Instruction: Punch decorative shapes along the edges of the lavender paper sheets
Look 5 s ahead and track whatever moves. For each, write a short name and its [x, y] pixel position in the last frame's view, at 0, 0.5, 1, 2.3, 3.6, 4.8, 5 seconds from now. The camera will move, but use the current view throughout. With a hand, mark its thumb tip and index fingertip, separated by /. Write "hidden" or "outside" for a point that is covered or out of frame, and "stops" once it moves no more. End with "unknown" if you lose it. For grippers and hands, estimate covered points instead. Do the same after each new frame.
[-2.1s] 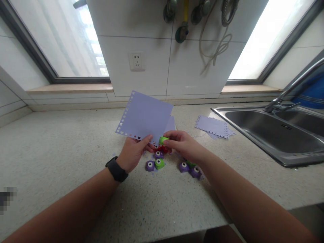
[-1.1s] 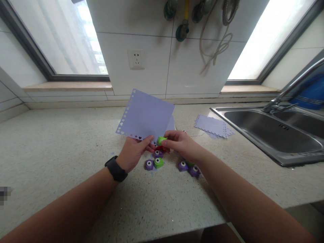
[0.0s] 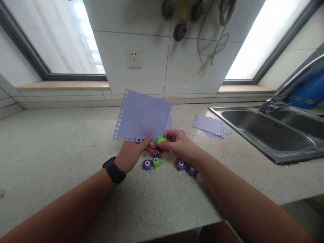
green craft punch: [160, 141] [162, 142] [164, 144] [166, 133] [168, 144] hidden hidden
left hand: [153, 137]/[153, 142] [154, 138]/[154, 148] [155, 140]/[156, 153] [151, 136]/[154, 146] [143, 129]/[145, 128] [140, 128]/[142, 126] [140, 128]/[142, 126]
right hand: [157, 144]/[161, 144] [157, 147]/[161, 144] [157, 150]/[163, 145] [165, 132]/[164, 135] [170, 141]/[170, 142] [161, 157]/[156, 154] [162, 157]/[156, 154]

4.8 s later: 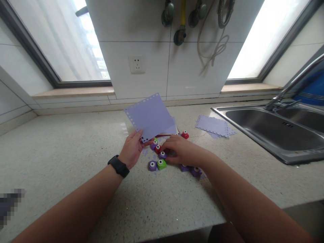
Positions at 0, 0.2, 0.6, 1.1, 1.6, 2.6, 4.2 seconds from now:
lavender paper sheet with punched edges: [150, 117] [151, 117] [151, 118] [150, 119] [149, 125] [145, 132] [152, 128]
purple craft punch: [163, 155] [164, 155] [173, 135] [188, 116] [188, 119] [181, 131] [183, 123]
left hand: [144, 130]/[147, 128] [144, 130]/[146, 129] [148, 132]/[148, 129] [149, 134]/[147, 134] [145, 132]/[141, 133] [145, 134]/[142, 130] [151, 141]/[150, 143]
right hand: [166, 159]/[160, 156] [167, 158]/[161, 155] [173, 140]/[171, 132] [189, 120]/[190, 112] [188, 128]/[192, 118] [176, 139]/[185, 127] [180, 127]/[183, 118]

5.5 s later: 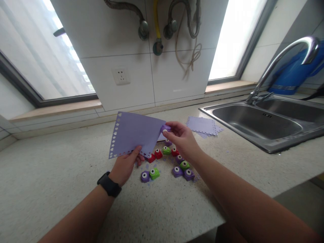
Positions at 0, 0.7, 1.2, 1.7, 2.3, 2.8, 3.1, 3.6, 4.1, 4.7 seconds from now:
lavender paper sheet with punched edges: [137, 135] [137, 134] [136, 131] [137, 129] [134, 136] [134, 135] [132, 135] stops
purple craft punch: [166, 130] [161, 134] [156, 139] [153, 144] [154, 144] [155, 146] stops
left hand: [140, 147]/[142, 160] [141, 147]/[144, 162] [142, 146]/[144, 159] [141, 144]/[144, 157] [146, 151]/[146, 165] stops
right hand: [163, 133]/[166, 125] [159, 138]/[161, 130] [156, 139]/[156, 138] [152, 144]/[154, 144] [153, 143]/[154, 145] [154, 145]/[153, 146] stops

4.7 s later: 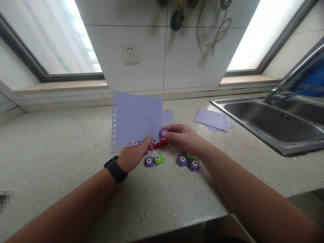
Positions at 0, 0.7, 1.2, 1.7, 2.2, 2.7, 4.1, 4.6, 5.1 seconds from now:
purple craft punch: [163, 134] [164, 133] [163, 134] [162, 136] [162, 136] [163, 137] [165, 139] [167, 134] [169, 129]
left hand: [151, 135]/[151, 152] [151, 136]/[150, 152] [152, 136]/[151, 153] [154, 137]/[152, 154] [154, 137]/[152, 153] [154, 139]/[152, 154] [157, 141]/[154, 156] [155, 138]/[152, 154] [150, 134]/[149, 153]
right hand: [162, 134]/[159, 132] [163, 133]/[161, 131] [162, 135]/[159, 133] [161, 137]/[158, 136] [161, 138]/[161, 136] [161, 140]/[162, 139] [160, 144]/[168, 139] [164, 134]/[167, 135] [166, 128]/[166, 127]

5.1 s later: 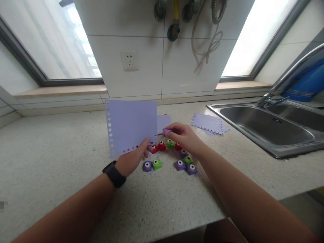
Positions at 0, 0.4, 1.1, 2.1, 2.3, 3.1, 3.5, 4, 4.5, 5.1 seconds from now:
lavender paper sheet with punched edges: [132, 126] [132, 122] [134, 119] [137, 114] [138, 114] [140, 116] [139, 115] [138, 117] [137, 119] [138, 123]
purple craft punch: [167, 133] [166, 145] [167, 158] stops
red craft punch: [154, 148] [154, 148] [154, 148] [154, 148] [154, 148] [166, 130] [180, 114] [183, 117] [182, 121] [182, 123]
left hand: [148, 138]/[147, 157] [146, 137]/[147, 151] [143, 134]/[144, 137] [141, 130]/[136, 136] [141, 131]/[137, 134] [143, 133]/[138, 134] stops
right hand: [164, 133]/[163, 131] [164, 149]/[162, 144] [165, 154]/[166, 155] [155, 150]/[154, 145] [155, 152]/[155, 147] [164, 133]/[168, 130] [177, 119]/[183, 115] [174, 130]/[184, 116] [172, 132]/[184, 121] [171, 135]/[183, 122]

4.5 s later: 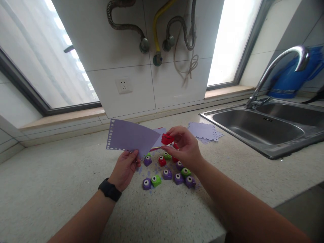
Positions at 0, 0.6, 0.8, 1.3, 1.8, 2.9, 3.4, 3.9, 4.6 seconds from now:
lavender paper sheet with punched edges: [133, 138] [134, 142] [133, 142] [134, 140] [134, 140] [133, 144] [131, 151] [129, 158] [141, 140]
red craft punch: [167, 139] [167, 141] [167, 140] [167, 139] [167, 140] [166, 143] [164, 147] [164, 145] [166, 136]
right hand: [163, 149]/[171, 137] [162, 151]/[171, 138] [162, 150]/[171, 138] [162, 150]/[171, 138] [162, 150]/[171, 138] [161, 154]/[169, 141] [160, 158]/[166, 144] [159, 156]/[165, 142] [166, 134]/[168, 136]

